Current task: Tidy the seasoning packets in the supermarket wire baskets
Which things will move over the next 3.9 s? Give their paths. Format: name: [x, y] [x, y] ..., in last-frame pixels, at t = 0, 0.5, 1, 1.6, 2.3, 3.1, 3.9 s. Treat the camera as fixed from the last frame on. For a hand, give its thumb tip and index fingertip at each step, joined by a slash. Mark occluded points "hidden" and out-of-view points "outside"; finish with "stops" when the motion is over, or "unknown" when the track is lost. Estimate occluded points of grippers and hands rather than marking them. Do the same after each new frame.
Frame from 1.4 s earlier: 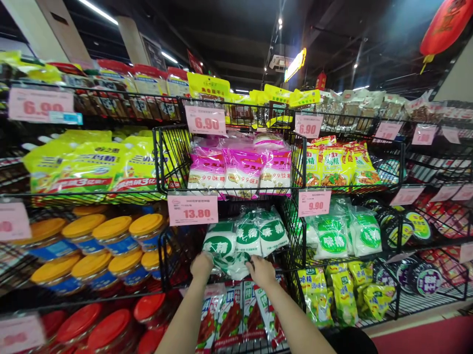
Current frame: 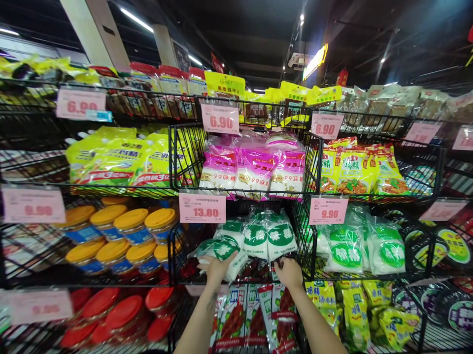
large green and white MSG bag: hidden [233, 247] [225, 246] [217, 252] stops
right hand: [277, 263]/[280, 268] [277, 263]/[279, 269] [276, 264]/[279, 270] [277, 263]/[279, 268] [279, 264]/[279, 267] [272, 267]/[283, 258] [268, 271]/[275, 256]

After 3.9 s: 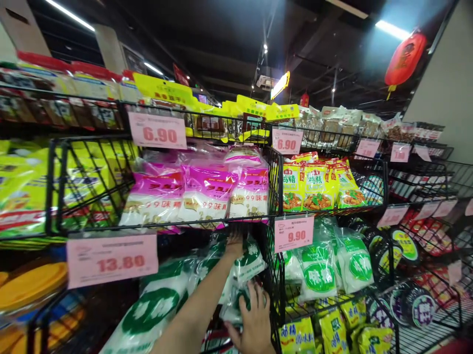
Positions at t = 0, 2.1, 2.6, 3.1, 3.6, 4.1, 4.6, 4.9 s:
small green and white MSG bag: [248, 259] hidden hidden [240, 274] [241, 269] [244, 267] [249, 261] [252, 257]
small green and white MSG bag: [238, 300] [247, 290] [240, 287] [239, 302] [239, 304] [239, 303] [240, 300] [240, 304]
small green and white MSG bag: [211, 264] [211, 264] [211, 264] [211, 264] [215, 277] [212, 272] stops
left hand: [247, 251]/[247, 238] [250, 283]/[250, 268] unknown
right hand: [226, 326]/[238, 299] [230, 317]/[240, 299] [230, 317]/[239, 299] [230, 318]/[240, 300] stops

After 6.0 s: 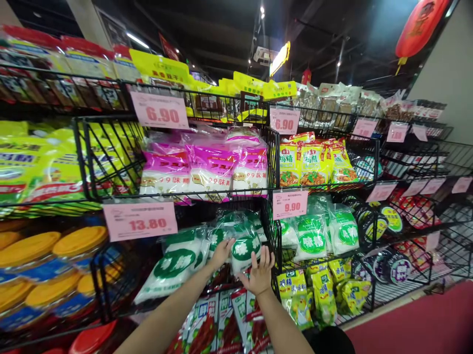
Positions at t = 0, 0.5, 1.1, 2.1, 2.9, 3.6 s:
small green and white MSG bag: [220, 241] [220, 241] [220, 241] [224, 240] [222, 251] [219, 256]
left hand: [236, 238]/[233, 248] [252, 233]/[248, 232] [266, 246]/[266, 231] [212, 269]/[229, 238] [219, 277]/[231, 252] unknown
right hand: [241, 273]/[253, 253] [237, 273]/[248, 254] [238, 272]/[246, 254] [243, 268]/[246, 259] [244, 268]/[245, 263] [244, 269]/[246, 267]

